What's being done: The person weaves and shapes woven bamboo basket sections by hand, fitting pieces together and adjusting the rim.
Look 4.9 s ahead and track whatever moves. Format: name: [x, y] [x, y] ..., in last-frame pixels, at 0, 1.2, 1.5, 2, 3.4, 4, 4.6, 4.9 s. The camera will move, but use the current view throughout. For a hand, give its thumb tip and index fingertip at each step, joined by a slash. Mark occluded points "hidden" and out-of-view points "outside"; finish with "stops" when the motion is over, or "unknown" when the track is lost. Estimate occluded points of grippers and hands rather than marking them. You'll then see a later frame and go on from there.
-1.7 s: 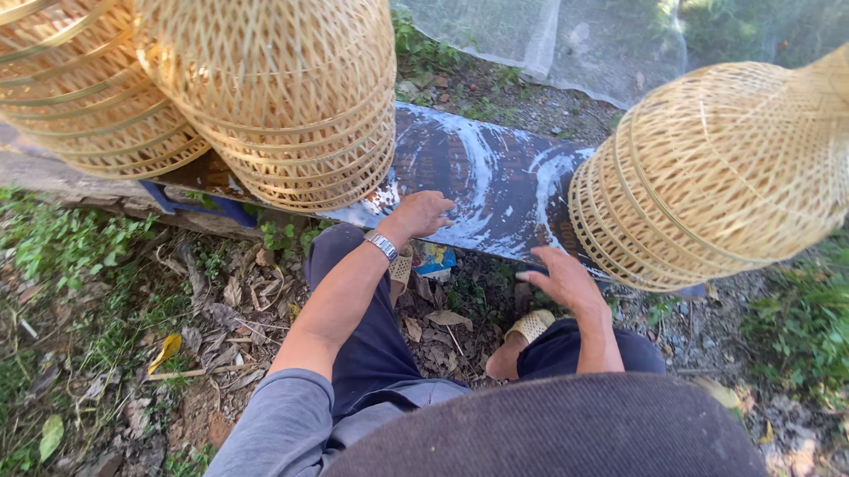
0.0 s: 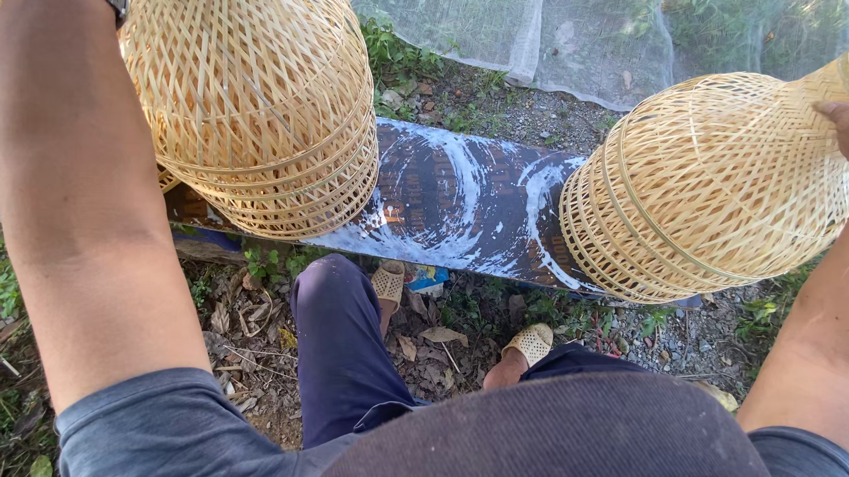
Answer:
woven bamboo funnel-shaped basket section: [753, 162] [731, 173] [741, 168] [788, 150] [529, 130] [478, 170] [493, 170] [496, 166]
right hand: [774, 66]/[767, 41] [753, 49]/[758, 28] [771, 68]/[779, 51] outside [570, 146]/[591, 131] [490, 168]/[498, 147] [538, 260]/[543, 238] [527, 260]/[529, 235]

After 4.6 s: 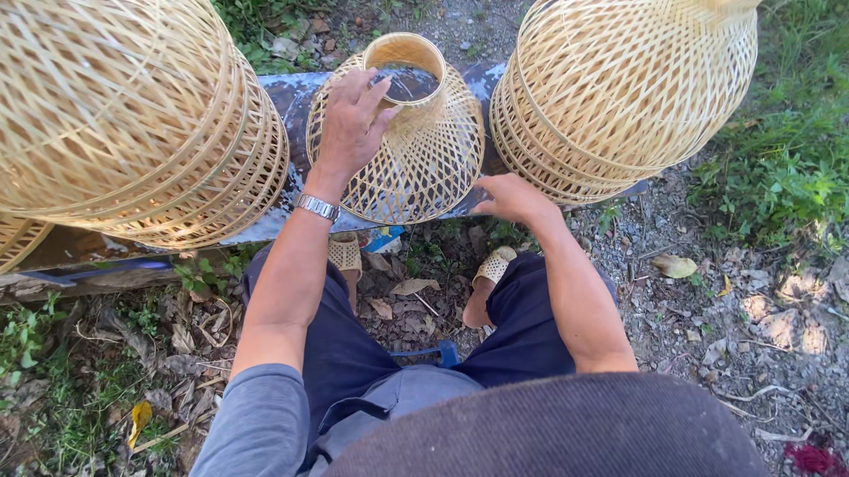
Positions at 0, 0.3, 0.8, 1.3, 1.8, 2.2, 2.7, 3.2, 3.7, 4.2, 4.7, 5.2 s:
left hand: [394, 113]/[386, 80] [423, 103]/[418, 84] [416, 96]/[416, 83] [416, 95]/[410, 92] [415, 94]/[409, 90] [413, 95]/[407, 91] [414, 94]/[406, 94] [409, 95]/[403, 94] [414, 94]/[408, 89] [415, 93]/[408, 90] [407, 90]/[403, 85] [405, 97]/[412, 92]
right hand: [476, 210]/[476, 185] [465, 212]/[462, 186] [462, 183]/[457, 164] [468, 175]/[448, 160] [466, 173]/[444, 159] [461, 182]/[444, 163] [456, 187]/[436, 170] [468, 181]/[456, 164] [456, 188]/[441, 164] [457, 183]/[439, 166] [463, 177]/[467, 165] [445, 202]/[445, 192]

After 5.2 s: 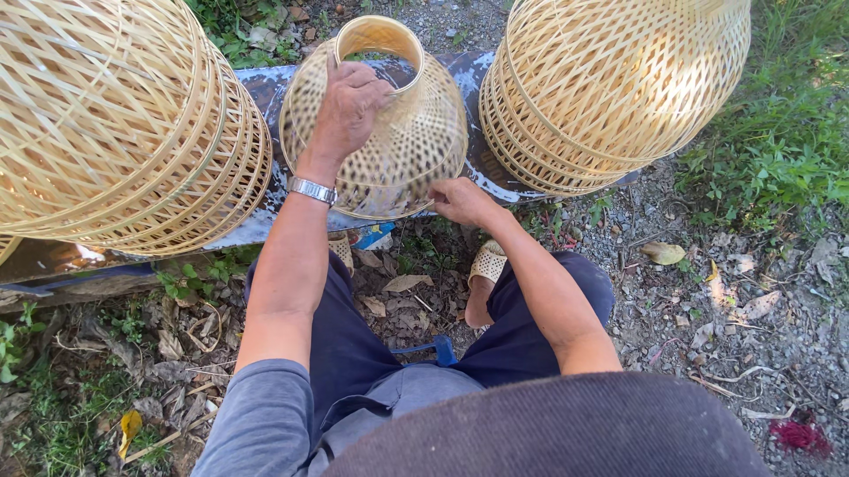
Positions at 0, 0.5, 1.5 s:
right hand: [432, 204]/[431, 193] [420, 200]/[419, 175] [425, 201]/[416, 179]

